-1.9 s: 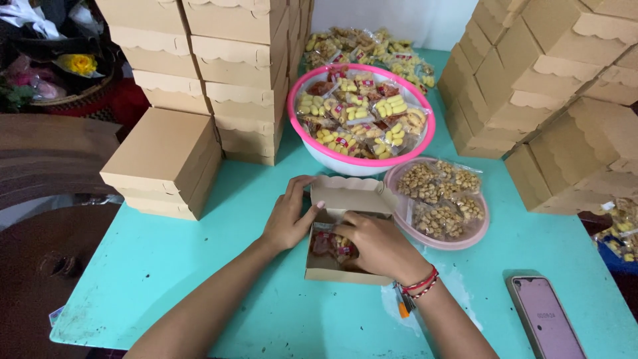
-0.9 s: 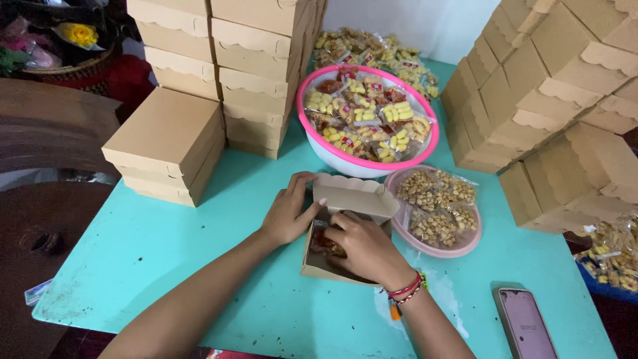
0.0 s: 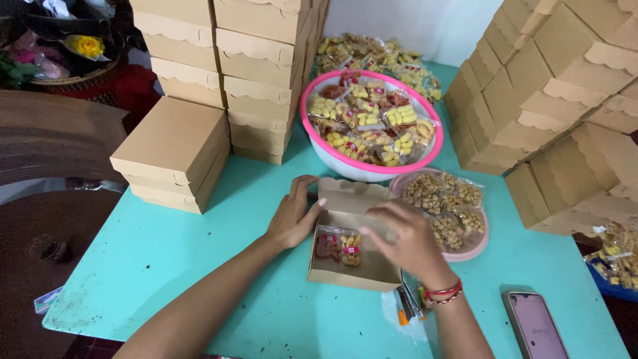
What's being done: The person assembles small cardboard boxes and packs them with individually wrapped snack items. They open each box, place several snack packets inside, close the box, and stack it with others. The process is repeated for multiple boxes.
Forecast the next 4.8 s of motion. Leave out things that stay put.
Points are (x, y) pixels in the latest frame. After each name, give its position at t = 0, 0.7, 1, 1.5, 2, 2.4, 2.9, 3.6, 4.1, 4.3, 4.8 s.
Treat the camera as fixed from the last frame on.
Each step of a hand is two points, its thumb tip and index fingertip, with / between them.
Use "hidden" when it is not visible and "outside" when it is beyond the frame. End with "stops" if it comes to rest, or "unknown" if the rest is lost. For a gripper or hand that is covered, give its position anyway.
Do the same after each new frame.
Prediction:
clear packet of peanuts: (470, 221) (464, 220) (461, 219) (458, 218) (420, 209) (386, 220) (354, 230) (361, 241) (362, 242) (363, 242) (356, 239)
left hand: (323, 200)/(318, 184) (319, 195)/(316, 182) (317, 194)/(316, 182) (316, 195)/(316, 182) (315, 203)/(318, 179) (347, 237)/(346, 200) (338, 220)/(345, 218) (353, 235)/(355, 234) (353, 234)/(350, 234) (349, 231)/(348, 232) (343, 222)/(345, 226)
right hand: (369, 228)/(367, 217) (431, 240)/(432, 214) (437, 234)/(437, 216) (456, 214)/(452, 203) (428, 209)/(430, 190) (403, 223)/(406, 212) (370, 236)/(372, 215) (367, 234)/(363, 237) (370, 235)/(369, 238) (370, 234)/(367, 236) (358, 244)/(360, 222)

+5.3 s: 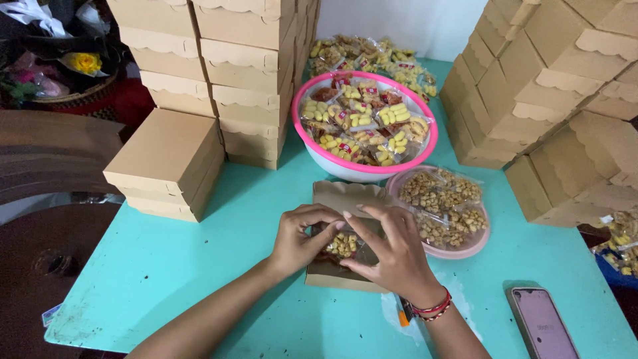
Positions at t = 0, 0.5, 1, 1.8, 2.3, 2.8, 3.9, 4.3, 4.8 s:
open brown cardboard box: (351, 236) (351, 236) (350, 234) (352, 236) (352, 234) (354, 237) (342, 252) (341, 225) (345, 210)
clear packet of peanuts: (342, 243) (347, 238) (360, 244) (363, 253) (362, 254) (366, 257) (368, 265) stops
left hand: (342, 223)/(346, 223) (336, 222)/(333, 207) (321, 203)/(310, 187) (312, 194)/(307, 176) (315, 196)/(299, 176) (314, 198)/(293, 182) (284, 211)/(301, 183) (297, 189)/(305, 163) (304, 192)/(307, 183)
right hand: (339, 262)/(347, 215) (346, 253)/(352, 210) (366, 262)/(358, 225) (377, 271)/(367, 244) (372, 270)/(362, 243) (373, 250)/(365, 239) (384, 219)/(379, 201) (390, 215)/(386, 192) (391, 211)/(394, 187)

